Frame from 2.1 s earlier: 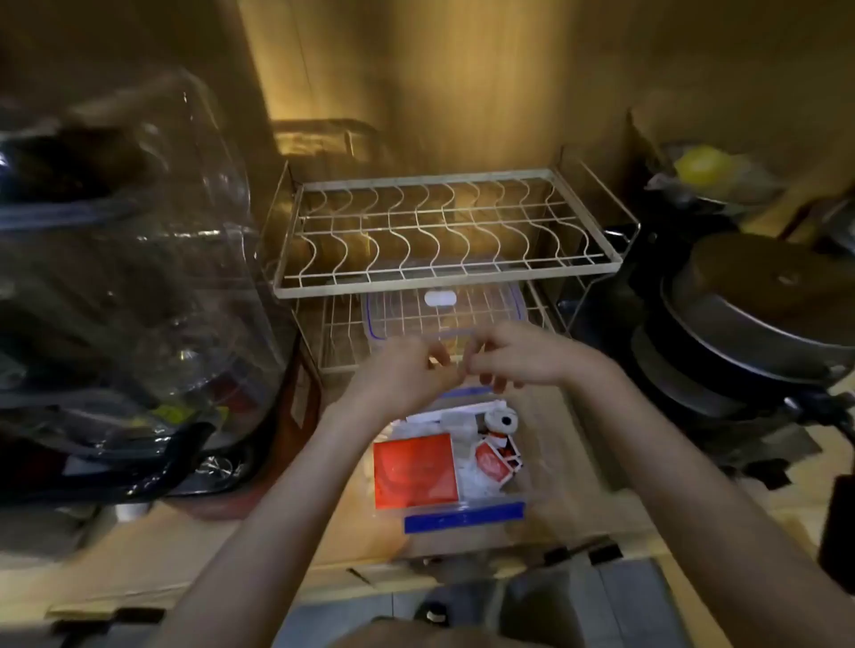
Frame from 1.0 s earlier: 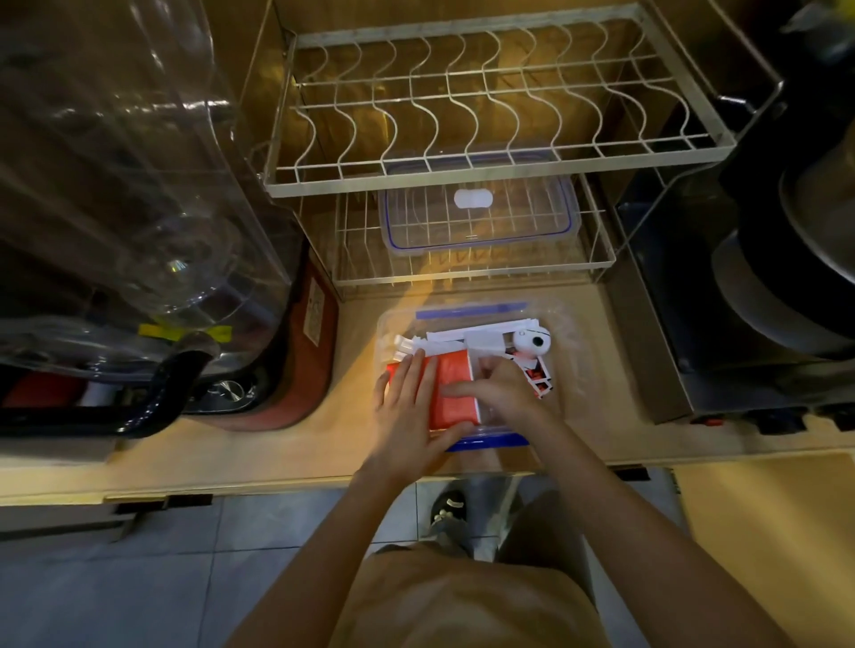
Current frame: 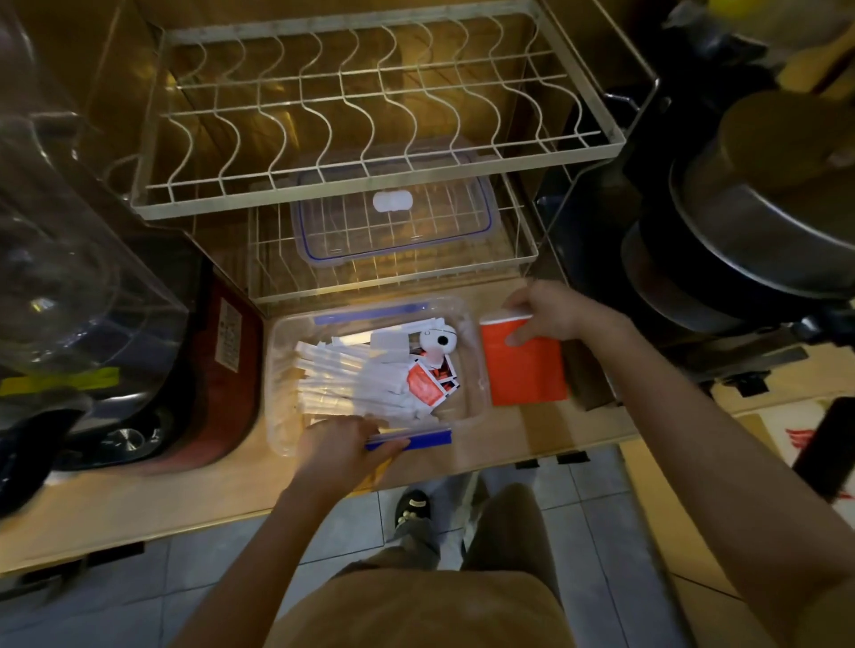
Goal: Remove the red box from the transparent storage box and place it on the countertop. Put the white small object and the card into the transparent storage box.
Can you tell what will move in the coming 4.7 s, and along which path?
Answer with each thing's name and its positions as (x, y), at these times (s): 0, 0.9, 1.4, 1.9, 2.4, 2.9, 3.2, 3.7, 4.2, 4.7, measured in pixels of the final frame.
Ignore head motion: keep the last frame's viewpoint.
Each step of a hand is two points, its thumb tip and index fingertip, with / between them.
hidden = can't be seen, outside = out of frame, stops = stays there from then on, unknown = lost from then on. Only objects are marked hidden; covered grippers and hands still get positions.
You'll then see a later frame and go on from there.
white square charger block: (390, 343) (390, 343) (390, 343) (373, 351) (451, 305) (526, 330) (515, 338) stops
white earbud case with black spot: (438, 338) (438, 338) (438, 338) (438, 338) (438, 338) (451, 339) (452, 336) (461, 335) (530, 378) (519, 377)
left hand: (405, 433)/(381, 431) (394, 404)/(393, 419) (378, 414)/(379, 435) (385, 420)/(384, 447) (429, 364)/(433, 366) (453, 354)/(439, 318) (457, 350)/(440, 319) (468, 353)/(445, 316) (536, 395)/(520, 362) (504, 388)/(498, 374)
right hand: (506, 343)/(502, 314) (421, 334)/(413, 324) (422, 378)/(426, 364) (393, 369)/(397, 339) (451, 331)/(464, 296) (521, 350)/(531, 319) (509, 357)/(522, 322) (521, 356)/(523, 323) (540, 381)/(538, 368) (536, 374)/(531, 356)

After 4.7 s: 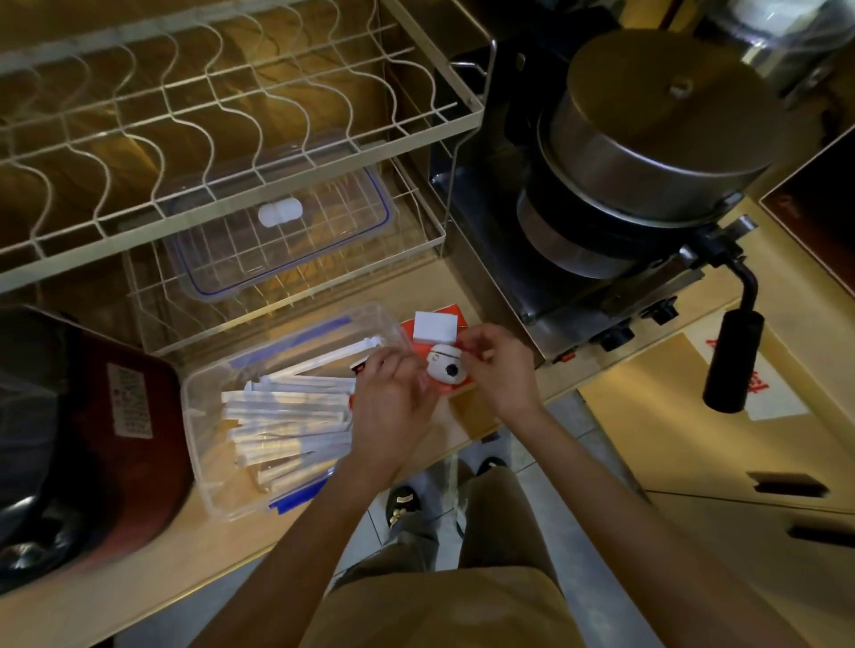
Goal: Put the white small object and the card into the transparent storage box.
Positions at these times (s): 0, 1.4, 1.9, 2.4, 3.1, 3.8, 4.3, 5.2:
red and black picture cards: (358, 370) (357, 384) (349, 383) (317, 405) (309, 382) (287, 409) (290, 411) (307, 399)
left hand: (436, 379)/(429, 366) (335, 405)/(326, 390) (337, 381)/(339, 366) (313, 420)/(306, 389) (297, 393)/(301, 387) (283, 414)/(276, 400) (287, 412)/(275, 398) (285, 397)/(291, 378)
right hand: (465, 355)/(458, 338) (358, 359)/(362, 353) (373, 384)/(357, 377) (375, 375)/(389, 353) (329, 356)/(323, 357) (372, 396)/(360, 361) (365, 396)/(364, 359) (313, 383)/(317, 371)

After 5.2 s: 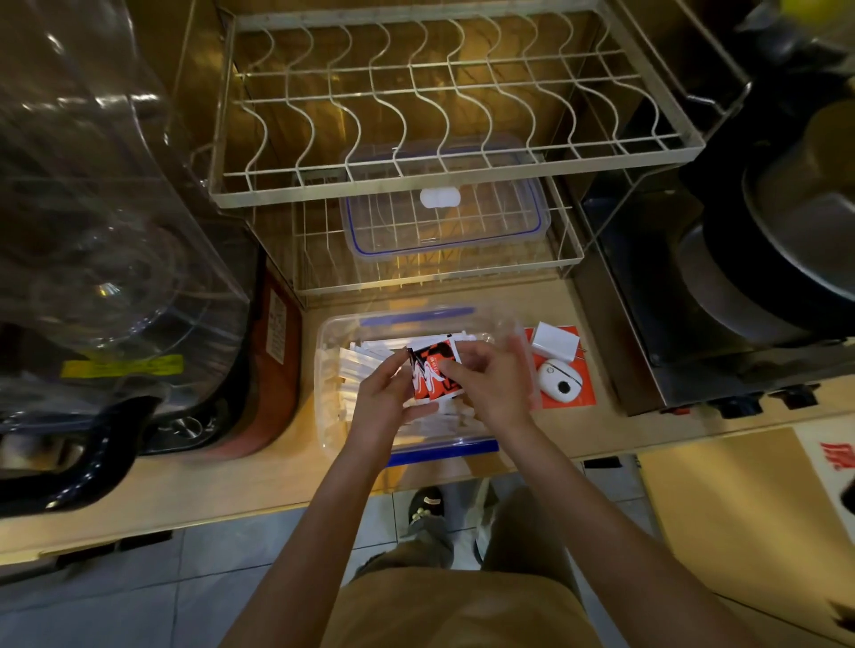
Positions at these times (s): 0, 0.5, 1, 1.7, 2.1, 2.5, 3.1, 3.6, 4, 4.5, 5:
red and black picture cards: (433, 371) (431, 373) (447, 381) (419, 389) (411, 388) (410, 383) (413, 390) (499, 398) (503, 403) (508, 401) (493, 385)
bundle of white wrapped straws: (381, 374) (381, 374) (381, 374) (381, 374) (381, 374) (430, 385) (424, 382) (404, 389) stops
left hand: (413, 364)/(422, 348) (428, 368)/(426, 349) (440, 373)/(446, 362) (404, 380)/(408, 377) (395, 380)/(389, 359) (399, 378)/(390, 357) (403, 383)/(396, 362) (486, 393)/(480, 382) (479, 397)/(469, 379) (477, 395)/(479, 398) (384, 397)/(392, 369)
right hand: (439, 359)/(442, 349) (435, 375)/(450, 336) (443, 408)/(437, 330) (483, 389)/(474, 389) unknown

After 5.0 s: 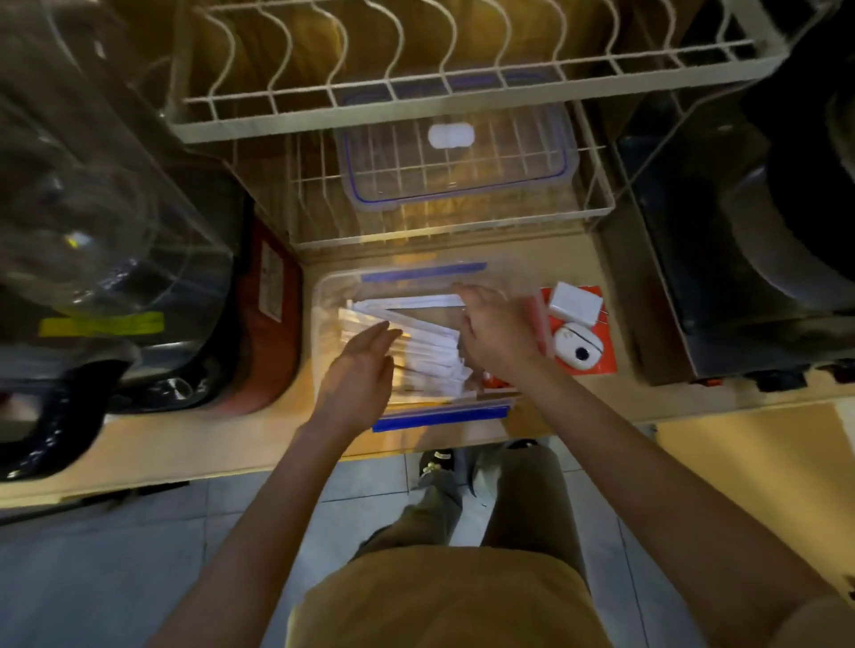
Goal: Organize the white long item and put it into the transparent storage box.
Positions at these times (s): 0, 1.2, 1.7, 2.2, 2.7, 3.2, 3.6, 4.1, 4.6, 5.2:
bundle of white wrapped straws: (409, 347) (397, 332) (382, 333) (387, 358) (413, 365) (435, 366) (412, 352) (425, 281) (426, 308) (426, 290)
left hand: (387, 359)/(397, 329) (399, 372)/(390, 399) (397, 365)/(392, 378) (387, 368)/(391, 345) (401, 398)/(408, 334) (413, 391)/(429, 339) (423, 356)/(424, 341) (467, 308)/(464, 280) (445, 332)/(436, 318) (464, 326)/(461, 307)
right hand: (465, 318)/(451, 283) (418, 340)/(413, 342) (404, 381)/(404, 297) (411, 383)/(388, 340) (427, 385)/(416, 356) (456, 327)/(450, 334) (485, 318)/(464, 315) (404, 323)/(406, 280) (397, 328)/(398, 293) (405, 318)/(399, 290)

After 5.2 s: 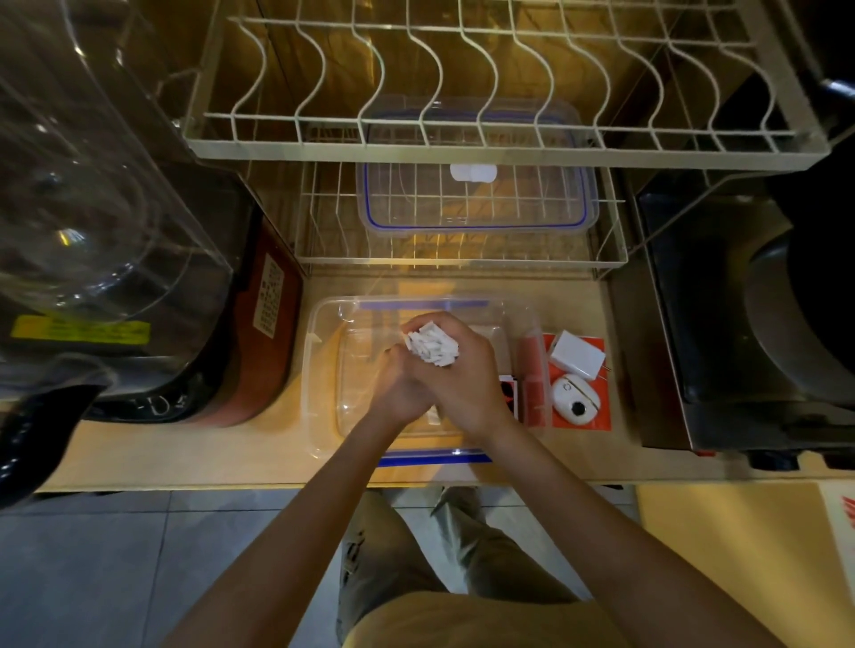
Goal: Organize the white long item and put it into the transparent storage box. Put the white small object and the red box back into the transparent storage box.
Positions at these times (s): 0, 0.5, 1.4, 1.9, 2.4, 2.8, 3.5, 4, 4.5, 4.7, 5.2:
white square charger block: (577, 355) (577, 355) (577, 355) (577, 355) (577, 355) (577, 355) (577, 355) (577, 355) (577, 355) (577, 355) (594, 358)
bundle of white wrapped straws: (432, 346) (429, 347) (430, 344) (415, 404) (411, 420) (411, 417) (415, 422) stops
left hand: (463, 369)/(461, 347) (456, 357)/(446, 344) (446, 363)/(445, 357) (413, 418)/(424, 382) (388, 401)/(401, 388) (388, 395)/(395, 385) (393, 396)/(397, 384) (394, 396)/(398, 390) (485, 355)/(490, 348) (570, 361)/(569, 338) (605, 370)/(577, 332)
right hand: (403, 355)/(401, 326) (396, 347)/(399, 329) (439, 308)/(422, 319) (436, 421)/(429, 396) (426, 387)/(429, 399) (436, 393)/(412, 386) (450, 346)/(449, 377) (456, 352)/(449, 384) (564, 377)/(555, 373) (580, 404)/(588, 379) (564, 409)/(589, 380)

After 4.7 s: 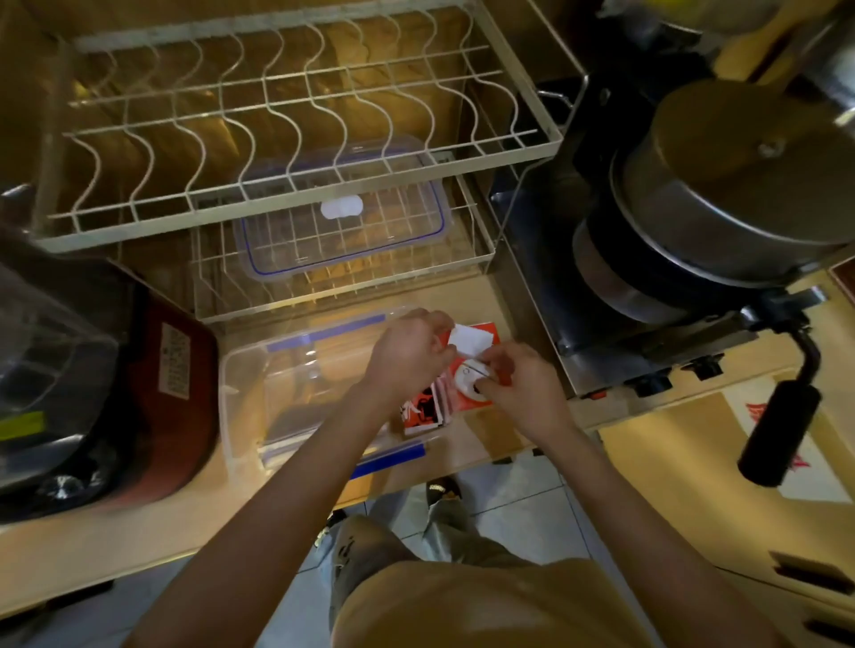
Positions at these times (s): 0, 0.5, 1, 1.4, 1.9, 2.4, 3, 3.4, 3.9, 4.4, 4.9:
white square charger block: (469, 339) (486, 340) (476, 324) (374, 331) (364, 365) (366, 357) stops
white earbud case with black spot: (473, 379) (484, 382) (480, 375) (449, 321) (380, 357) (386, 352) (401, 343) stops
left hand: (454, 346)/(452, 327) (494, 347)/(466, 321) (499, 334)/(463, 313) (394, 359)/(367, 301) (379, 385)/(368, 340) (367, 390)/(368, 373) (373, 374)/(371, 361) (371, 378)/(375, 358) (394, 368)/(384, 356) (493, 330)/(483, 308) (499, 350)/(484, 303)
right hand: (474, 381)/(479, 358) (467, 390)/(486, 359) (478, 392)/(482, 364) (452, 342)/(454, 308) (405, 348)/(389, 341) (397, 355)/(397, 322) (395, 372)/(398, 342) (394, 381)/(397, 348) (407, 366)/(395, 344) (524, 390)/(518, 393) (498, 383)/(480, 386)

